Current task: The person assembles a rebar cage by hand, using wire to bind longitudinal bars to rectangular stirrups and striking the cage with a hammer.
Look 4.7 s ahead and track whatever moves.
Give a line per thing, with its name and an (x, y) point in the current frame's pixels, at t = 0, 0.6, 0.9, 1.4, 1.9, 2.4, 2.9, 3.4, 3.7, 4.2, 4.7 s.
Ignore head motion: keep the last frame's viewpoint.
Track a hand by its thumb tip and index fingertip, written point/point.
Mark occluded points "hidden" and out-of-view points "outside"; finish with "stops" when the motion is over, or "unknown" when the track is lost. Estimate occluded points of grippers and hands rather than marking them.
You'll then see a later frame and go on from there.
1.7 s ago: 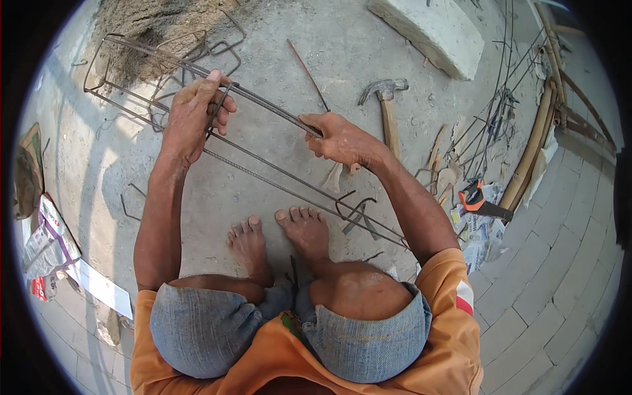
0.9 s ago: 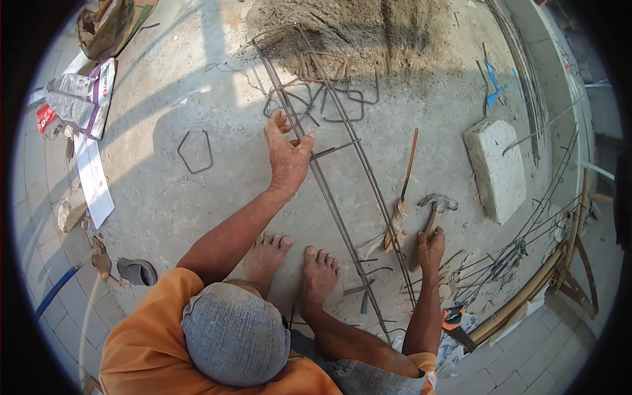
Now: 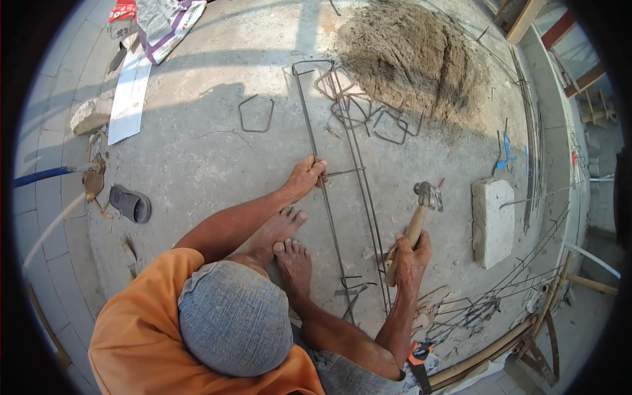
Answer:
claw hammer with wooden handle: (415, 225) (380, 210) (382, 203) (373, 205) (548, 262) (523, 178) (407, 169) (356, 192) (502, 129) (364, 194) (348, 200)
left hand: (324, 157)/(324, 163) (318, 138)/(322, 152) (316, 136)/(320, 154) (308, 108)/(317, 126) (306, 104)/(314, 119) (306, 109)/(314, 123) (309, 112)/(317, 128) (304, 126)/(310, 141) (306, 111)/(315, 128) stops
right hand: (402, 233)/(406, 233) (368, 231)/(374, 223) (364, 222)/(378, 215) (360, 215)/(370, 220) (473, 201)/(482, 196) (478, 169)/(489, 171) (387, 185)/(397, 186) (340, 205)/(353, 206) (451, 143)/(460, 152) (345, 197)/(362, 198) (346, 209)/(361, 205)

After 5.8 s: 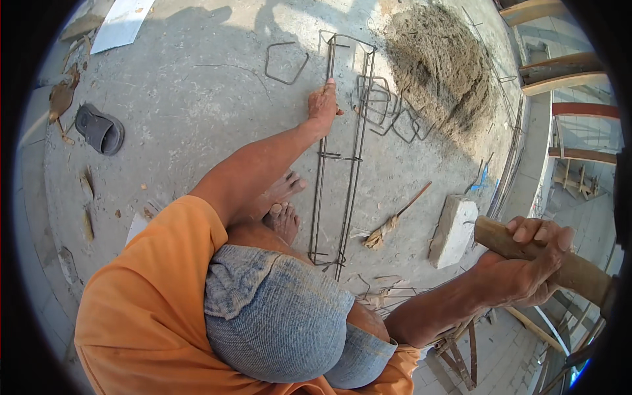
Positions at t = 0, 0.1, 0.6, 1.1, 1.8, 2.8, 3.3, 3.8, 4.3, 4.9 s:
claw hammer with wooden handle: (568, 270) (521, 301) (532, 215) (434, 165) (448, 164) (393, 188) (543, 258) (437, 177) (395, 208) (387, 216)
left hand: (332, 77)/(336, 95) (333, 77)/(338, 95) (329, 76)/(334, 95) (330, 70)/(335, 87) (327, 77)/(334, 88) (331, 77)/(333, 89) (335, 81)/(336, 93) (334, 78)/(335, 90) (338, 142)/(319, 125) (322, 159)/(317, 148)
right hand: (551, 219)/(541, 231) (489, 231)/(484, 238) (488, 198)/(490, 206) (397, 174)/(409, 186) (411, 170)/(420, 183) (379, 198)/(383, 204) (486, 215)/(486, 221) (397, 189)/(407, 195) (378, 215)/(380, 219) (349, 212)/(370, 208)

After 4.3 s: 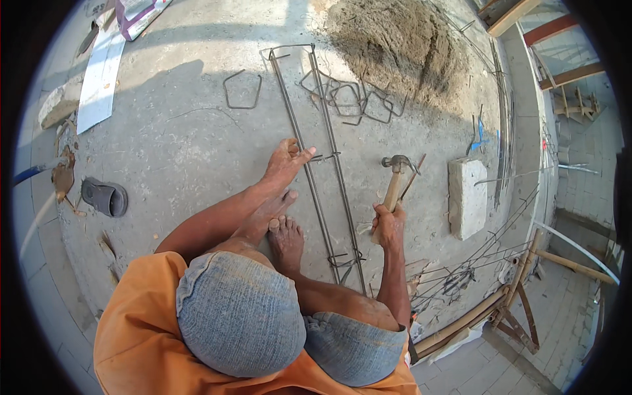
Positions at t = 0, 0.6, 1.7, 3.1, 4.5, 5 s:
long rebar cage: (327, 183) (316, 179) (329, 151) (298, 131) (317, 149) (317, 152)
left hand: (311, 144)/(293, 136) (306, 166)/(299, 157) (330, 121)/(336, 116) (307, 171)/(303, 160) (324, 195)/(308, 196) (311, 150)/(293, 149)
right hand: (378, 202)/(382, 205) (348, 208)/(368, 198) (343, 236)/(369, 214) (334, 224)/(340, 202) (374, 216)/(390, 208) (393, 211)/(392, 209)

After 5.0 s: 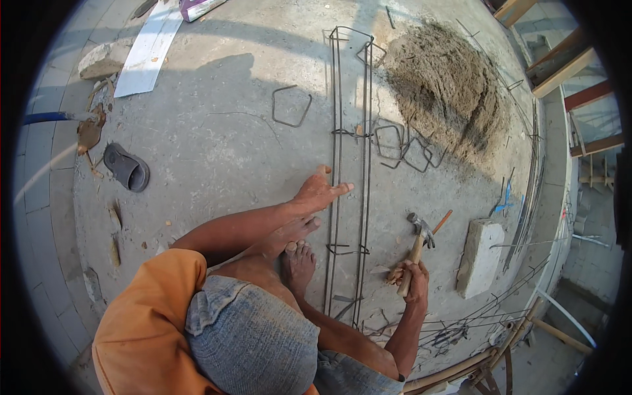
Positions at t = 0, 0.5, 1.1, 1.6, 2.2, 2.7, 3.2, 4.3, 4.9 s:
long rebar cage: (351, 186) (352, 184) (357, 184) (352, 186) (360, 187) (366, 187) stops
claw hammer with wooden handle: (416, 252) (427, 179) (369, 157) (494, 163) (601, 162) (463, 100) (380, 140) hidden (537, 85)
left hand: (346, 183)/(328, 177) (344, 186)/(336, 177) (354, 205)/(341, 217) (352, 204)/(339, 212) (355, 204)/(340, 215) (361, 206)/(346, 213) (364, 207)/(352, 212) (363, 202)/(351, 209) (370, 203)/(354, 211)
right hand: (409, 259)/(408, 257) (399, 207)/(421, 193) (360, 188)/(370, 185) (410, 162)/(425, 164) (522, 110)/(533, 118) (426, 133)/(438, 136) (367, 171)/(374, 172) (568, 87)/(565, 105) (495, 108)/(500, 120)

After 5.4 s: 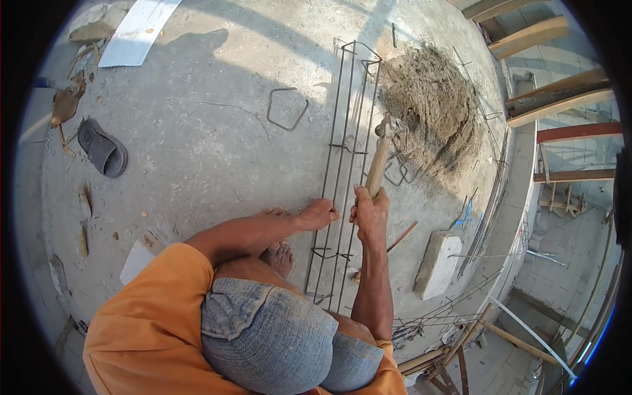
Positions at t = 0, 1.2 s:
claw hammer with wooden handle: (379, 161) (567, 237)
right hand: (362, 182)/(365, 187) (547, 207)/(537, 204)

